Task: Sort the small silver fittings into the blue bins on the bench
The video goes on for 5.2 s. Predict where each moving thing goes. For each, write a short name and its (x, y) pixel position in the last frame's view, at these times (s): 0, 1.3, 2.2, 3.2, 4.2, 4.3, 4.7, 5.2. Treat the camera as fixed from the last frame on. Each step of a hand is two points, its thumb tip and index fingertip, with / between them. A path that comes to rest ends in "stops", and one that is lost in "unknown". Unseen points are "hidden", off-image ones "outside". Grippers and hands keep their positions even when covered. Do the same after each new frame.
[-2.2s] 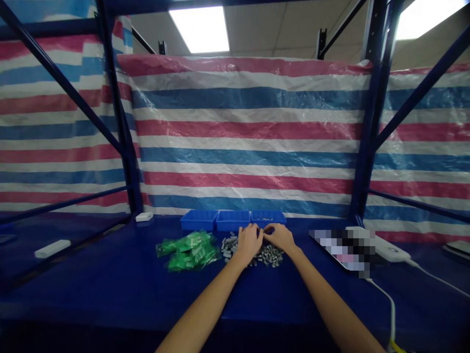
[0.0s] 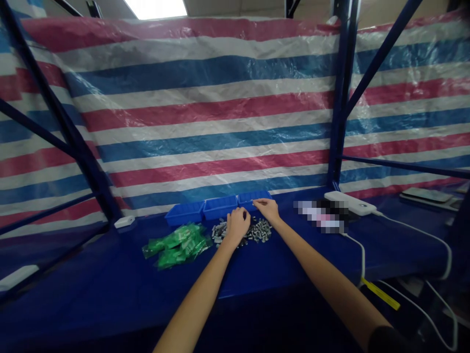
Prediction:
left hand: (247, 212)/(248, 216) (251, 219)/(252, 216) (247, 207)/(248, 203) (244, 203)/(244, 205) (255, 221)/(258, 221) (255, 222)/(258, 222) (252, 218)/(253, 218) (243, 205)/(245, 204)
right hand: (253, 202)/(252, 202) (253, 219)/(251, 216) (250, 200)/(247, 202) (245, 202)/(243, 204) (254, 208)/(250, 207) (255, 210)/(251, 209) (252, 209)/(251, 212) (245, 203)/(242, 205)

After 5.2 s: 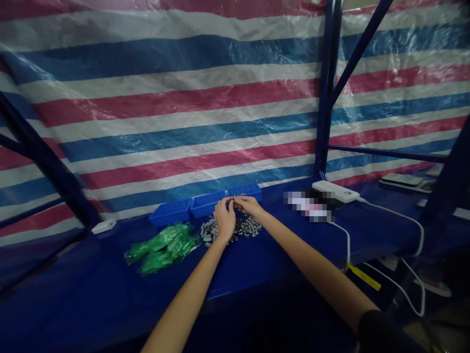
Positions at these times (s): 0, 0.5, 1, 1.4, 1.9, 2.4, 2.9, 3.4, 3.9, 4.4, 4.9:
small silver fitting: (232, 198) (242, 196) (239, 192) hidden hidden hidden hidden hidden hidden hidden hidden
small silver fitting: hidden hidden hidden hidden hidden hidden hidden hidden (238, 204) (229, 202) (240, 191)
left hand: (231, 201)/(233, 200) (247, 211)/(240, 201) (247, 217)/(247, 217) (243, 219)/(246, 217) (243, 219)/(241, 219) (242, 221)/(242, 223) (242, 223)/(245, 221) (245, 222)/(243, 225) (237, 208)/(236, 210) (230, 203)/(231, 204) (249, 217)/(252, 215)
right hand: (233, 199)/(231, 201) (242, 195)/(240, 199) (240, 193)/(237, 192) (243, 195)/(239, 196) (240, 203)/(237, 204) (238, 211)/(237, 211) (247, 216)/(248, 212) (243, 214)/(243, 213) (238, 203)/(236, 209) (232, 204)/(231, 203) (240, 195)/(239, 190)

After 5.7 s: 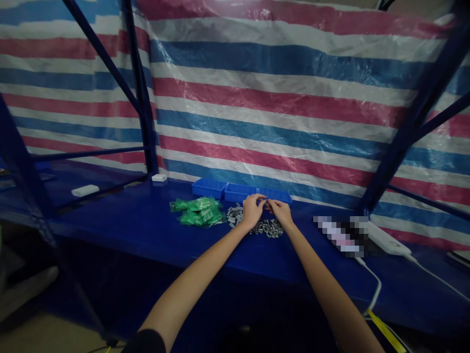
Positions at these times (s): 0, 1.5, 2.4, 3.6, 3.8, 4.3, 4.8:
small silver fitting: hidden hidden hidden (262, 196) (273, 198) hidden hidden
left hand: (264, 201)/(266, 199) (263, 206)/(267, 203) (277, 221)/(274, 220) (262, 197)/(263, 194) (262, 199)/(262, 195) (264, 204)/(267, 200) (263, 197)/(261, 198)
right hand: (267, 199)/(265, 202) (280, 207)/(279, 198) (278, 203)/(275, 202) (264, 197)/(262, 197) (274, 197)/(270, 198) (268, 207)/(268, 204) (268, 205)/(266, 205)

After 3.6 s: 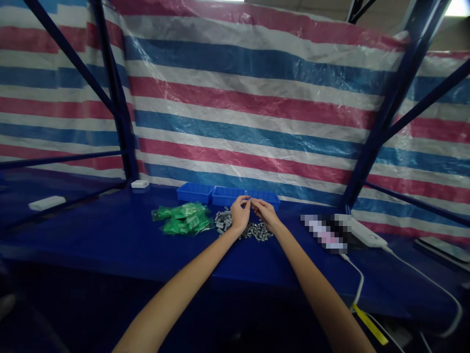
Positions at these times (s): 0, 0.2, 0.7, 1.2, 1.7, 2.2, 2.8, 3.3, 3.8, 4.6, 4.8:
small silver fitting: (250, 199) (261, 201) hidden hidden hidden hidden hidden hidden hidden hidden hidden
small silver fitting: hidden hidden hidden (255, 206) (253, 199) (249, 199) (263, 194) hidden hidden hidden hidden
left hand: (250, 200)/(251, 198) (250, 203)/(250, 198) (252, 208)/(255, 203) (251, 200)/(249, 201) (251, 197)/(252, 205) (249, 198)/(251, 208) (249, 201)/(251, 207) (276, 240)/(271, 226) (270, 228)/(266, 223) (265, 224)/(261, 220) (263, 223)/(260, 221)
right hand: (252, 200)/(250, 200) (262, 200)/(259, 200) (257, 210)/(257, 207) (257, 208)/(255, 208) (252, 202)/(252, 199) (251, 202)/(249, 201) (263, 197)/(263, 191) (269, 210)/(272, 213) (264, 213)/(266, 218) (261, 210)/(261, 218) (261, 210)/(261, 215)

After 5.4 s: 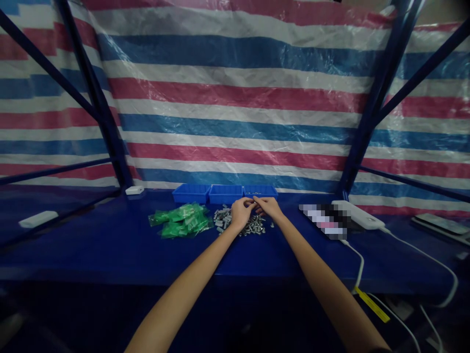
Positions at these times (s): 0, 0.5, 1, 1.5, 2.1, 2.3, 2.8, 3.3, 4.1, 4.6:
left hand: (256, 204)/(255, 202) (252, 202)/(251, 200) (251, 197)/(252, 198) (255, 205)/(251, 199) (253, 206)/(247, 207) (264, 217)/(258, 214) (259, 212)/(258, 212) (251, 207)/(252, 206) (251, 196)/(252, 196) (251, 202)/(249, 201)
right hand: (254, 197)/(252, 205) (254, 199)/(250, 197) (253, 198)/(249, 198) (256, 197)/(256, 198) (266, 205)/(272, 207) (269, 208)/(274, 211) (262, 204)/(263, 207) (254, 209)/(255, 209) (253, 195)/(250, 197) (256, 194)/(255, 197)

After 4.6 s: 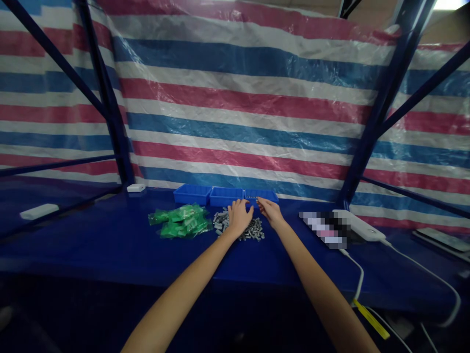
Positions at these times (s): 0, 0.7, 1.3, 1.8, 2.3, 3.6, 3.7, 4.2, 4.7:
right hand: (257, 198)/(256, 201) (254, 213)/(253, 212) (254, 216)/(252, 213) (255, 201)/(254, 199) (252, 202)/(250, 199) (253, 212)/(253, 209) (254, 217)/(255, 214) stops

